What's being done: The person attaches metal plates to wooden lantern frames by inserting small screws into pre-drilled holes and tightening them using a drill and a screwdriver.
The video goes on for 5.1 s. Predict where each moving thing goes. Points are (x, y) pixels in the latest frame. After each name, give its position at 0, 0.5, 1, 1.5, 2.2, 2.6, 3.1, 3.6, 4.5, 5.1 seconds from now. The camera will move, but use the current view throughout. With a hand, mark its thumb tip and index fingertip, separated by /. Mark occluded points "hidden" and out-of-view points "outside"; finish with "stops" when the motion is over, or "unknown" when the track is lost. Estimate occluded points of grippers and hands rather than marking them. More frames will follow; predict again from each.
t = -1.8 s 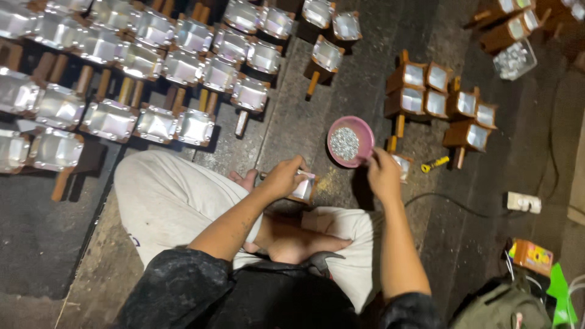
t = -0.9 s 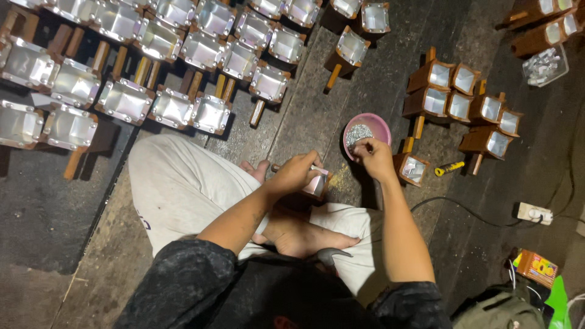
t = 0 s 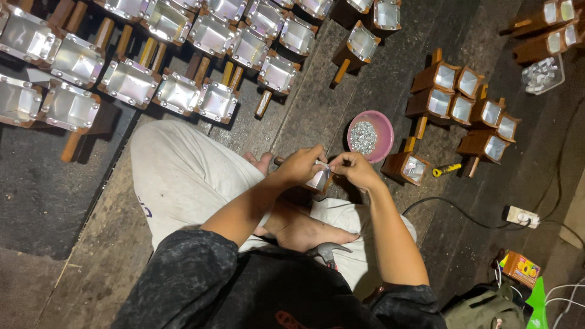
claw hammer with red and black handle: (330, 260) (330, 260) (335, 272) (361, 197) (340, 186) (348, 191) (353, 193) (341, 187) (372, 214) (332, 266)
left hand: (324, 168)/(322, 159) (322, 168)/(322, 159) (322, 167)/(318, 162) (321, 169)/(315, 163) (323, 169)/(317, 162) (322, 169)/(315, 163) (321, 171)/(315, 165) (321, 171)/(313, 166) (319, 171)/(316, 165) (308, 166)/(319, 156)
right hand: (331, 168)/(330, 163) (334, 169)/(345, 160) (336, 283)/(336, 280) (351, 209)/(370, 191) (336, 200)/(344, 181) (342, 203)/(347, 192) (346, 205)/(355, 193) (336, 203)/(342, 186) (362, 223)/(372, 223) (384, 287)/(409, 299)

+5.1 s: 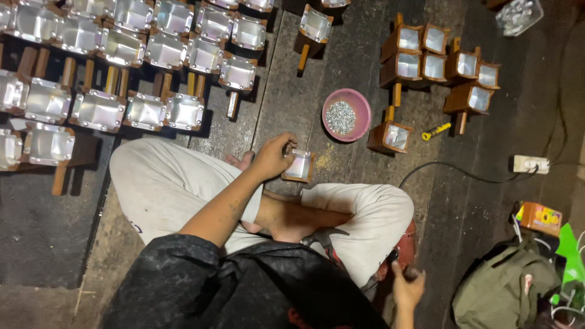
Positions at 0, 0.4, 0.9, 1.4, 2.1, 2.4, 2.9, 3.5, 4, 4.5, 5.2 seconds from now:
claw hammer with red and black handle: (334, 254) (334, 254) (334, 254) (334, 254) (334, 254) (334, 254) (334, 254) (334, 254) (334, 254) (331, 252) (320, 170)
small silver screw: hidden hidden hidden (351, 120) (307, 145) (299, 145) (295, 146) (292, 147) (290, 148) hidden hidden
right hand: (394, 262)/(423, 270) (383, 166)/(389, 156) (342, 123)/(339, 118) (349, 116)/(350, 115) (312, 144)/(310, 139) (304, 144)/(304, 139) (299, 147)/(296, 146) (295, 148)/(295, 144) (325, 153)/(330, 148) (341, 267)/(339, 263) (312, 180)/(320, 174)

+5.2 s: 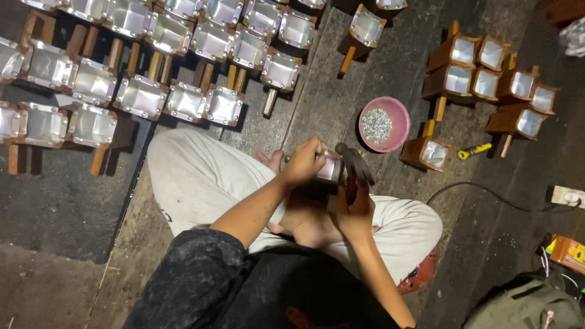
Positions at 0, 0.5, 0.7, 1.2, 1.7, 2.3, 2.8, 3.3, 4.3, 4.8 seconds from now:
claw hammer with red and black handle: (353, 180) (353, 183) (349, 176) (350, 177) (352, 179) (374, 216) (359, 258) stops
small narrow metal plate: hidden hidden hidden hidden hidden hidden hidden hidden (400, 154) (329, 147)
left hand: (324, 157)/(318, 152) (325, 156)/(319, 152) (324, 158)/(319, 154) (324, 157)/(318, 153) (324, 159)/(318, 156) (319, 159)/(325, 151) (319, 160)/(321, 147) (315, 158)/(318, 143) (322, 147)/(324, 141) (324, 154)/(326, 132)
right hand: (343, 189)/(352, 184) (343, 188)/(356, 183) (341, 186)/(348, 183) (343, 186)/(350, 186) (343, 187)/(353, 192) (367, 238)/(376, 210) (392, 248)/(390, 245) (430, 148)/(440, 152) (404, 151)/(405, 143) (337, 151)/(334, 146)

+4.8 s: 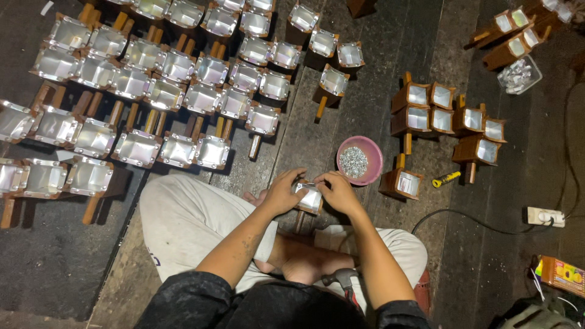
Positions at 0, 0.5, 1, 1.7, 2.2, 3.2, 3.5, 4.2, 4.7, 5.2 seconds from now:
dark red electric drill: (422, 292) (422, 292) (422, 292) (422, 292) (422, 292) (422, 292) (423, 295) (423, 301) (475, 269) (338, 190)
left hand: (306, 191)/(306, 170) (306, 187)/(313, 176) (309, 188)/(314, 178) (312, 187)/(314, 176) (310, 183)/(310, 181) (314, 188)/(319, 174) (314, 189)/(319, 175) (314, 187)/(315, 180) stops
right hand: (318, 187)/(315, 183) (315, 189)/(314, 183) (317, 189)/(316, 184) (318, 186)/(318, 184) (318, 187)/(317, 184) (318, 186)/(320, 182) (397, 227)/(403, 224) (426, 307)/(421, 293) (484, 307)/(526, 290) (388, 239)/(411, 193)

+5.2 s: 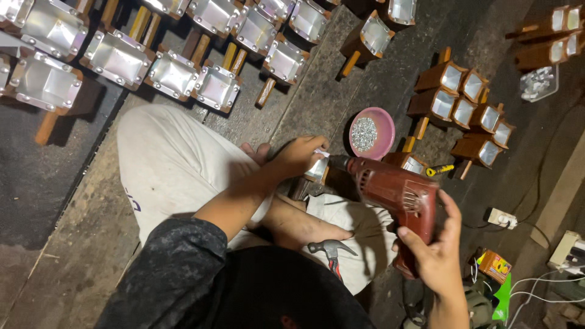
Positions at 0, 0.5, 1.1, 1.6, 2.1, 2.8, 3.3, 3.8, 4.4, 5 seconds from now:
dark red electric drill: (395, 190) (393, 181) (389, 177) (387, 175) (380, 171) (378, 170) (387, 176) (384, 175) (375, 173) (373, 174)
left hand: (321, 158)/(324, 150) (321, 158)/(325, 148) (321, 157)/(326, 148) (322, 156)/(327, 147) (320, 156)/(323, 149) (321, 156)/(322, 150) (320, 156)/(321, 149) (319, 156)/(316, 140) stops
right hand: (401, 234)/(439, 194) (402, 222)/(439, 184) (399, 216)/(433, 179) (397, 215)/(431, 178) (394, 211)/(420, 171) (391, 210)/(418, 171) (398, 213)/(429, 172) (396, 215)/(429, 177) (386, 211)/(417, 173) (385, 211)/(416, 173)

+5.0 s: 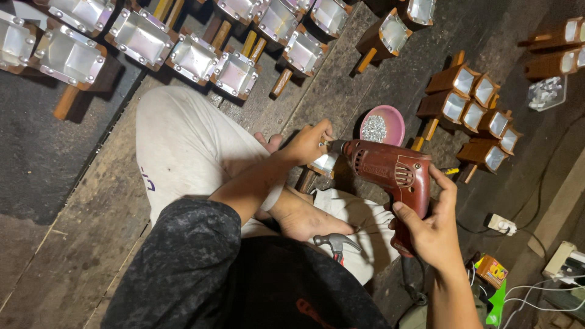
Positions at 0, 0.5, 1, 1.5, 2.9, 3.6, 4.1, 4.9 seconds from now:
dark red electric drill: (389, 167) (391, 165) (391, 165) (388, 164) (421, 189) (389, 282) (381, 273) hidden
right hand: (399, 205)/(432, 169) (400, 204)/(433, 169) (399, 204)/(432, 169) (396, 202)/(429, 169) (428, 231)/(471, 206) (393, 302)/(388, 286) (376, 287)/(381, 294) (369, 141)/(367, 134)

